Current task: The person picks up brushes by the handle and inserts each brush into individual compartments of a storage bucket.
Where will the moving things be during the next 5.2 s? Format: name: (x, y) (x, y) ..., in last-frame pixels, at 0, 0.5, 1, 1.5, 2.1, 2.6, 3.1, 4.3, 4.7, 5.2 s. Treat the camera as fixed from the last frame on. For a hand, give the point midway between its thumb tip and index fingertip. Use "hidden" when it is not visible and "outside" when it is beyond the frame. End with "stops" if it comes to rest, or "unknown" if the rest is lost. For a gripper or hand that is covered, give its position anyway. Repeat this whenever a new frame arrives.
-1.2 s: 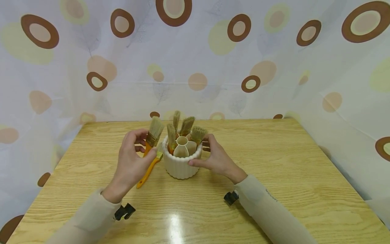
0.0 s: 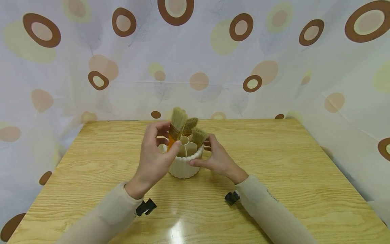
orange-handled paintbrush: (172, 138) (175, 135) (177, 131) (176, 133) (173, 138) (173, 143) (173, 145) stops
left hand: (182, 132) (183, 129) (184, 127) (183, 127) (180, 133) (177, 138) (177, 142) (180, 147) (177, 147) (174, 148)

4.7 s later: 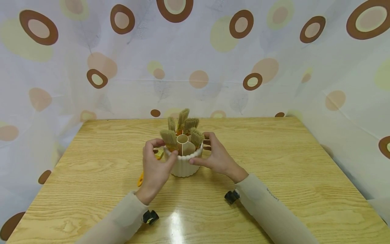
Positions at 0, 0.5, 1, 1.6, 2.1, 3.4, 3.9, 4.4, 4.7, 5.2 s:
orange-handled paintbrush: (157, 157) (157, 157) (157, 157) (157, 157) (157, 157) (157, 157) (157, 157) (152, 164) stops
left hand: (176, 146) (173, 147) (167, 148) (160, 148) (157, 145) (163, 148) (163, 150) (163, 151) stops

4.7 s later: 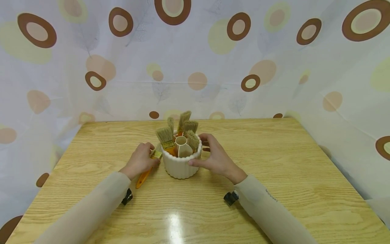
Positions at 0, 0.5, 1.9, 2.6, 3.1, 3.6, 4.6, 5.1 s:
orange-handled paintbrush: (151, 165) (151, 165) (150, 163) (146, 163) (142, 161) (138, 160) stops
left hand: (163, 153) (162, 155) (163, 155) (159, 154) (156, 153) (151, 151) (150, 149) (151, 146)

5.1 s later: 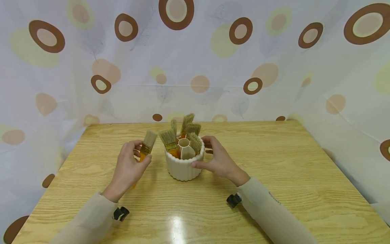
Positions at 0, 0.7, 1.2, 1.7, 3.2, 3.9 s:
orange-handled paintbrush: (143, 157) (148, 154) (155, 149) (165, 141) (180, 131) (182, 136)
left hand: (154, 148) (158, 146) (164, 141) (174, 133) (187, 125) (188, 132)

